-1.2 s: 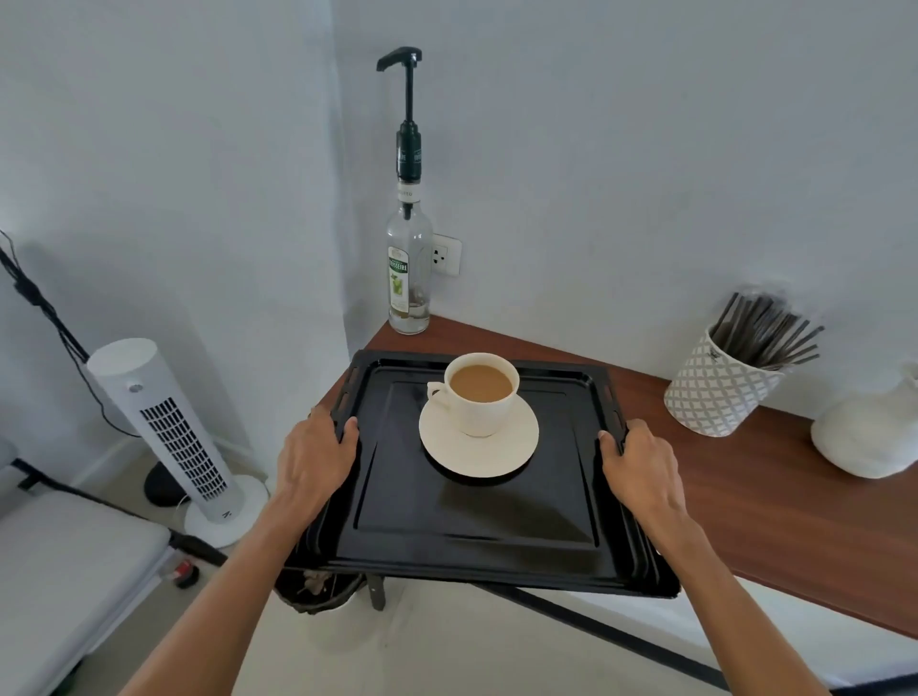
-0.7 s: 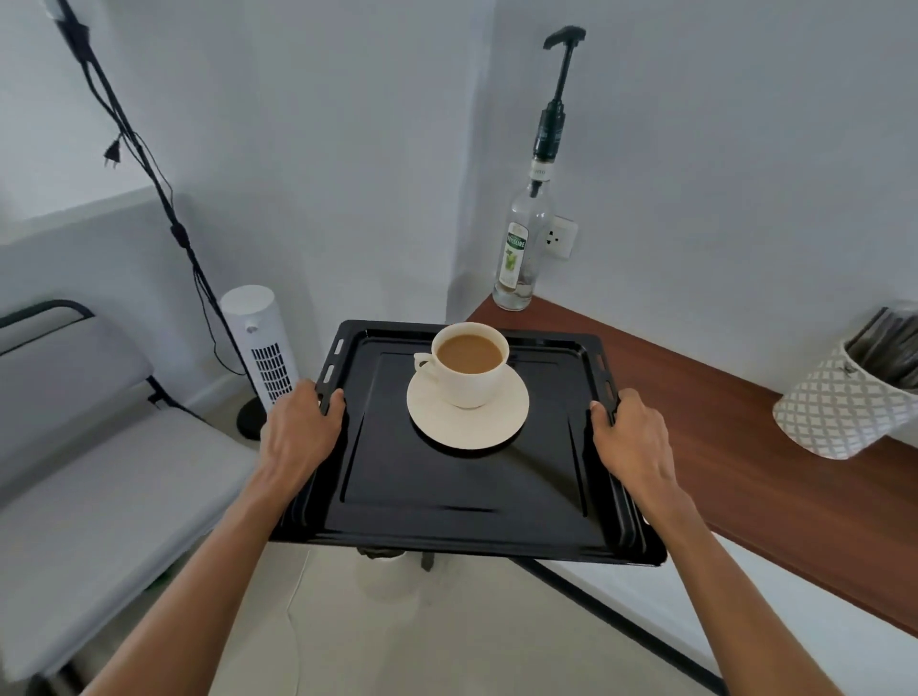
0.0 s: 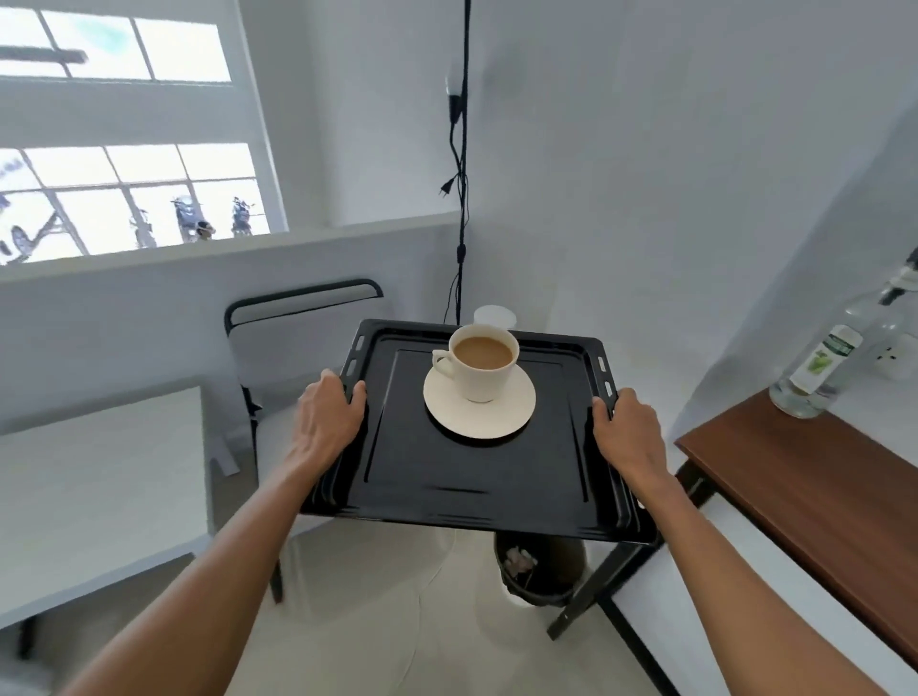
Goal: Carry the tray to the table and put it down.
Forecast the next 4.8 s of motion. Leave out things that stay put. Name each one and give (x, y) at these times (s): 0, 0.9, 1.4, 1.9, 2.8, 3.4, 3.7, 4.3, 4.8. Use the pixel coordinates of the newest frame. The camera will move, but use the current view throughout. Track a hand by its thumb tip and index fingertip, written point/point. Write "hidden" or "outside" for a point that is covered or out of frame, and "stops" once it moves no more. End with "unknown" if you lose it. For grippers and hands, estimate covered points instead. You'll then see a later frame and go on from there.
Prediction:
black metal tray: (479, 431) (212, 388) (125, 368) (53, 365) outside (40, 439) (71, 460) (81, 459) (84, 460)
white coffee cup: (482, 362) (185, 326) (94, 311) (22, 311) outside (32, 404) (65, 428) (75, 430) (77, 431)
white saucer: (479, 403) (200, 364) (112, 346) (38, 342) outside (36, 426) (68, 449) (78, 449) (81, 450)
left hand: (357, 380)/(341, 398) (48, 397)/(27, 421) outside outside outside outside outside (6, 469)/outside (8, 470)/outside
right hand: (600, 398)/(613, 411) (309, 321)/(325, 330) (222, 304)/(241, 312) (158, 305)/(179, 315) (91, 327)/(109, 333) (133, 403)/(144, 407) (156, 425)/(167, 429) (162, 425)/(174, 428) (163, 426)/(175, 427)

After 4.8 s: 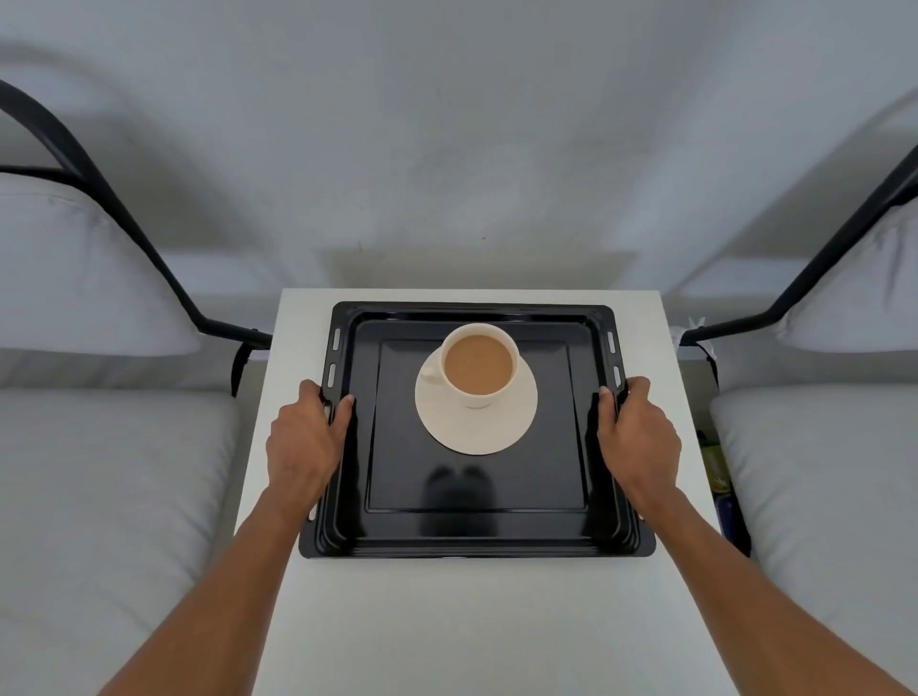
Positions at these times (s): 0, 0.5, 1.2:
left hand: (345, 395)/(319, 407) (345, 396)/(317, 406) (341, 529)/(269, 494)
right hand: (610, 390)/(628, 395) (606, 385)/(629, 377) (601, 529)/(657, 488)

